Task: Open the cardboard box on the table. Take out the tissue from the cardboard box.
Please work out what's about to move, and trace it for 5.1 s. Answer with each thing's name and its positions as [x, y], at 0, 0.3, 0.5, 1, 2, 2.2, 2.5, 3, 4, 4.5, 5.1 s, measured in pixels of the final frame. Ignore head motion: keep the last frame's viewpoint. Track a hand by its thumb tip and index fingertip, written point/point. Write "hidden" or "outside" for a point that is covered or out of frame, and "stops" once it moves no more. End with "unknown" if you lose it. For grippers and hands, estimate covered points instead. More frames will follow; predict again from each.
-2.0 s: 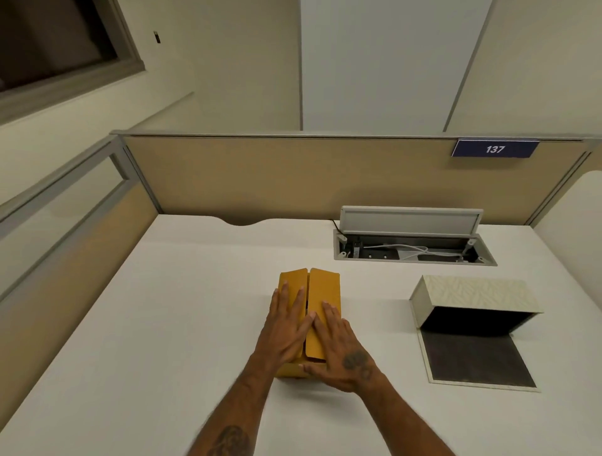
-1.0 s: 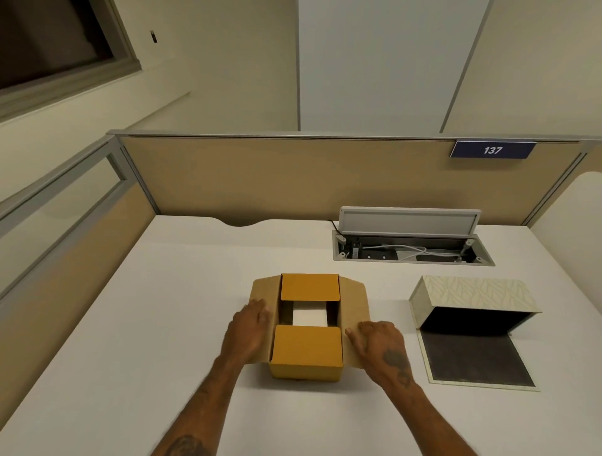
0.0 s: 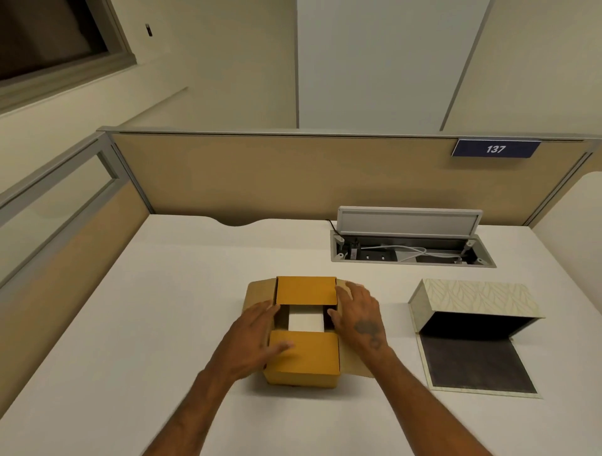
stack of white tissues: [306, 320] [306, 320] [306, 320] [306, 320] [306, 320] [301, 326] [301, 326] [298, 325] [297, 323] [305, 289] [465, 308]
left hand: [292, 340]/[276, 299] [295, 380]/[293, 323] [295, 372]/[296, 330] [292, 397]/[289, 356] [289, 326]/[267, 301] [282, 325]/[259, 294] [279, 326]/[265, 295] [280, 330]/[265, 299] [275, 333]/[263, 303] [266, 280]/[274, 287] [421, 315]/[386, 303]
right hand: [331, 318]/[340, 296] [336, 305]/[333, 285] [334, 281]/[340, 271] [315, 279]/[320, 262] [308, 291]/[321, 272] [297, 316]/[324, 304] [297, 321]/[318, 322] [292, 324]/[310, 325] [285, 314]/[309, 314] [301, 272]/[326, 275] [432, 272]/[442, 284]

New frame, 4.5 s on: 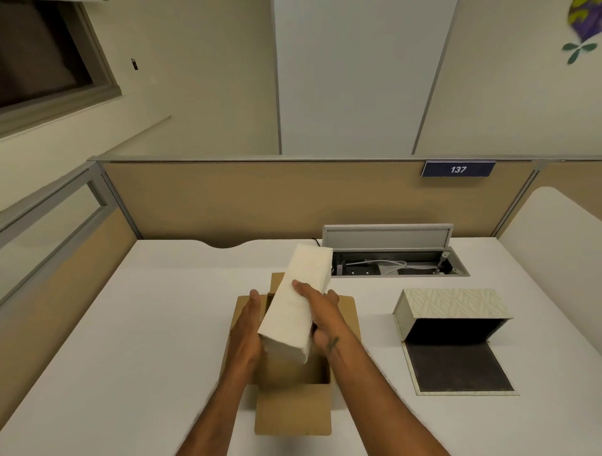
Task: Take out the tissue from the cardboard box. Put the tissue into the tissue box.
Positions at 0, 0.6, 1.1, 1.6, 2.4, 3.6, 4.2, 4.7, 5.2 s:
stack of white tissues: [297, 301] [440, 308] [559, 346] [528, 342] [491, 350] [469, 347] [471, 349] [471, 349] hidden
cream patterned tissue box: [452, 320] [452, 320] [452, 320] [452, 320] [452, 320] [452, 320] [452, 320] [459, 317] [469, 342]
left hand: [259, 295]/[266, 303] [400, 316]/[370, 309] [457, 327]/[432, 329] [439, 314]/[423, 322] [436, 340]/[426, 346] [425, 341]/[407, 342] [418, 297]/[394, 295] [435, 317]/[413, 291] [446, 364]/[433, 321]
right hand: [292, 286]/[315, 289] [408, 279]/[419, 290] [545, 302]/[540, 303] [543, 334]/[532, 332] [516, 347]/[501, 347] [508, 342]/[495, 342] [519, 298]/[512, 294] [503, 316]/[503, 289] [524, 363]/[519, 325]

